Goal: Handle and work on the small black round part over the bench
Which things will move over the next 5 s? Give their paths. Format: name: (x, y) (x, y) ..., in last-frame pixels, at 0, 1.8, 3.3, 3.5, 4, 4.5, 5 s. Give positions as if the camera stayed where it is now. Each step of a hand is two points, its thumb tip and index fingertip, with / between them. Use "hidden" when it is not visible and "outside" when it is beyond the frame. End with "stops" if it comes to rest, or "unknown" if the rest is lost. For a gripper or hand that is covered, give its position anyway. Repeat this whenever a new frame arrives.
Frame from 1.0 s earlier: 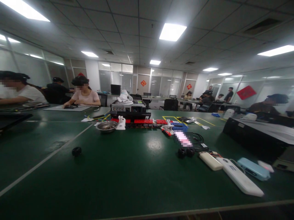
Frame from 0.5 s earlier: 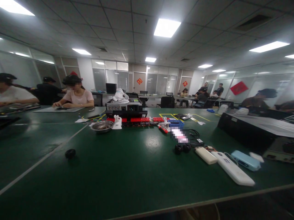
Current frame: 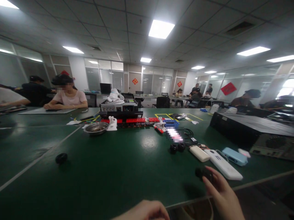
small black round wheel part: (62, 158) (120, 144) (130, 143) (131, 144) (128, 141) (130, 144) (128, 141)
small black round wheel part: (202, 174) (178, 156) stops
right hand: (200, 171)/(201, 163) (117, 146)/(118, 144) (134, 137)/(132, 147) (131, 138)/(129, 145) (133, 139)/(132, 137) (132, 144)/(130, 140) (136, 138)/(134, 141)

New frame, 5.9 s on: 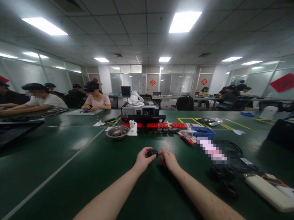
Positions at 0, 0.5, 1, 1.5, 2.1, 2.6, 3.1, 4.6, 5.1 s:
small black round wheel part: (153, 153) (157, 152) (157, 158) (155, 154) stops
left hand: (156, 156)/(153, 150) (156, 153)/(157, 152) (160, 162)/(159, 153) (158, 156)/(156, 151) (154, 151)/(155, 154) (157, 159)/(156, 151) (157, 156)/(155, 151) (154, 151)/(154, 152) (156, 153)/(155, 153)
right hand: (162, 148)/(159, 156) (158, 154)/(157, 148) (161, 151)/(161, 158) (163, 150)/(160, 149) (158, 156)/(156, 148) (159, 153)/(159, 156) (159, 152)/(158, 153) (158, 155)/(156, 149) (159, 154)/(156, 153)

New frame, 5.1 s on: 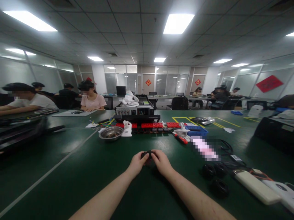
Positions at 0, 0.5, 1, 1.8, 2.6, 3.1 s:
small black round wheel part: (147, 155) (147, 156) (146, 154) (146, 155) (147, 154) (151, 161)
left hand: (149, 154)/(149, 154) (151, 159)/(149, 152) (145, 149)/(146, 154) (146, 150)/(147, 152) (146, 151)/(148, 152) (154, 166)/(154, 154)
right hand: (152, 154)/(150, 153) (154, 151)/(153, 159) (150, 158)/(148, 150) (150, 159)/(148, 151) (150, 157)/(148, 149) (154, 151)/(155, 158)

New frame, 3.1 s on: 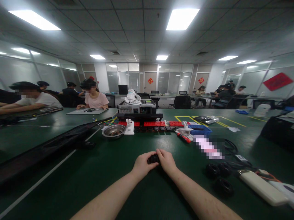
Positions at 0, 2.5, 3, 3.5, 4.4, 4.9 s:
small black round wheel part: (154, 159) (154, 158) (154, 158) (154, 157) (148, 156) (149, 161)
left hand: (157, 164)/(157, 152) (158, 160)/(157, 154) (158, 161)/(157, 155) (156, 160)/(155, 153) (147, 148)/(151, 153) (155, 162)/(153, 156)

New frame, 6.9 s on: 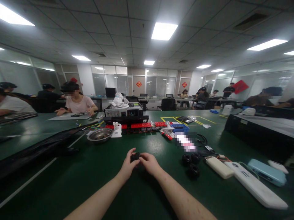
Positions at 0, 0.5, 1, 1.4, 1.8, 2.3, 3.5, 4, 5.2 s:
left hand: (138, 158)/(135, 149) (138, 154)/(136, 153) (136, 152)/(137, 153) (137, 155)/(136, 152) (137, 154)/(137, 152) (136, 152)/(137, 155) (136, 154)/(137, 154) (134, 151)/(138, 154) (133, 152)/(136, 153)
right hand: (139, 158)/(138, 157) (143, 151)/(141, 158) (139, 158)/(137, 156) (142, 153)/(140, 160) (139, 157)/(138, 158) (139, 161)/(138, 150) (139, 156)/(139, 154) (138, 160)/(136, 155) (139, 157)/(139, 153)

